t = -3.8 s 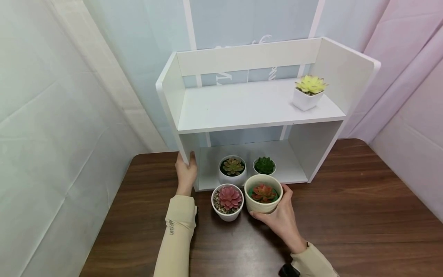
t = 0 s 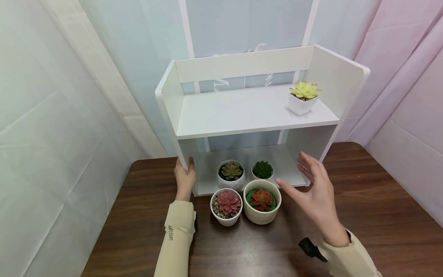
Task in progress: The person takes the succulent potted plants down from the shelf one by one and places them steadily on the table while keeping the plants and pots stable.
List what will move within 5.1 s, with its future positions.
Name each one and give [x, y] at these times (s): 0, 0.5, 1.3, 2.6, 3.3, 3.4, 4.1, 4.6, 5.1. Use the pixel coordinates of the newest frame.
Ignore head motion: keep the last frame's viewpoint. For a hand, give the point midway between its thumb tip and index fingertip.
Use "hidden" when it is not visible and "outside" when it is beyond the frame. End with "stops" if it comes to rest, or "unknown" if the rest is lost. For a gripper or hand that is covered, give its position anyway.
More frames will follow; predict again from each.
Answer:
yellow-green succulent in small square white pot: [303, 99] [303, 99] [303, 99] [303, 99] [304, 99] [303, 98] [304, 99] [307, 100] [313, 106]
right hand: [295, 168] [308, 147] [318, 121] [314, 104] [312, 100] [311, 100] [311, 100] [314, 101] [319, 108]

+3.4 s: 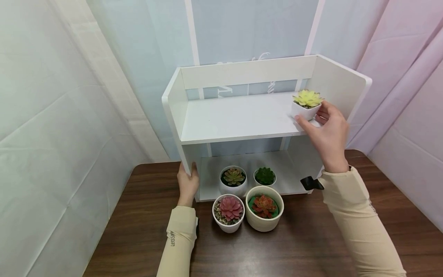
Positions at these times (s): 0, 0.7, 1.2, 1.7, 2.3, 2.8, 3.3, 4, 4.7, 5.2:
yellow-green succulent in small square white pot: [306, 105] [307, 106] [310, 107] [316, 113] [327, 128] [333, 143] [326, 160] [314, 177] [308, 189] [302, 198]
right hand: [314, 107] [314, 107] [316, 108] [322, 115] [333, 133] [339, 150] [334, 167] [322, 184] [317, 197] [311, 205]

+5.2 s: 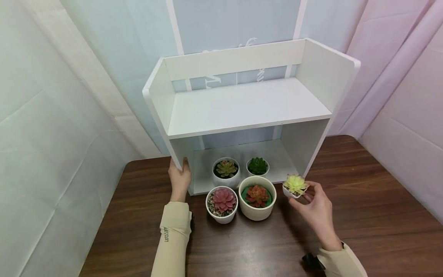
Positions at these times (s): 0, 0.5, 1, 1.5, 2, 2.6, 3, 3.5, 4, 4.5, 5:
yellow-green succulent in small square white pot: [294, 187] [293, 190] [289, 194] stops
right hand: [303, 193] [302, 197] [299, 200] [298, 202] [298, 202] [298, 202] [299, 203] [299, 202] [300, 199] [300, 192] [281, 179]

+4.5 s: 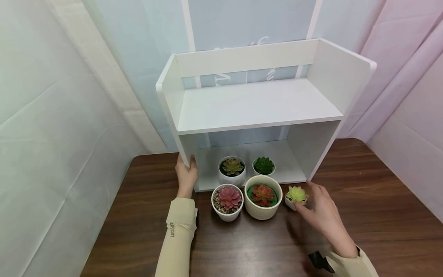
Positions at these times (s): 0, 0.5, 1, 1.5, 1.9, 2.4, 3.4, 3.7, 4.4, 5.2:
green pink-tipped succulent in round white pot: [233, 169] [233, 169] [233, 169] [233, 169] [233, 169] [233, 169] [229, 169] [230, 169] [231, 164] [234, 160]
right hand: [306, 193] [288, 179] [262, 171] [251, 169] [246, 167] [241, 168] [237, 170] [237, 170] [238, 166] [242, 158]

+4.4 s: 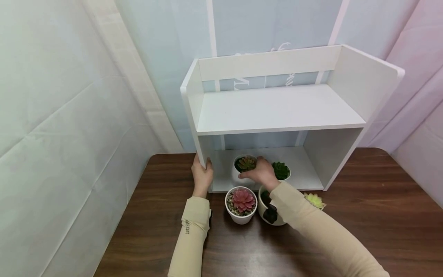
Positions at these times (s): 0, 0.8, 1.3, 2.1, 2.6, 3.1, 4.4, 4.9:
green pink-tipped succulent in round white pot: [246, 167] [249, 163] [250, 162] [250, 169] [251, 177] [257, 187] [268, 221] [268, 231]
right hand: [252, 169] [257, 161] [257, 162] [257, 168] [259, 177] [264, 188] [272, 222] [272, 232]

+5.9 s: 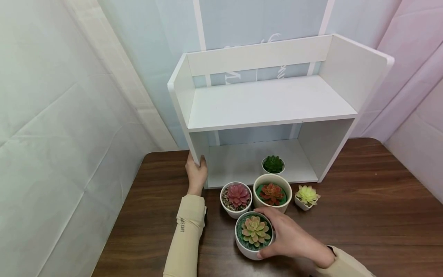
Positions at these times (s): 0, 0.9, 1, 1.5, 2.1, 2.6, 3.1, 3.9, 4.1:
right hand: [259, 235] [257, 237] [256, 237] [256, 236] [255, 235] [255, 236] [256, 237] [264, 227] [269, 220]

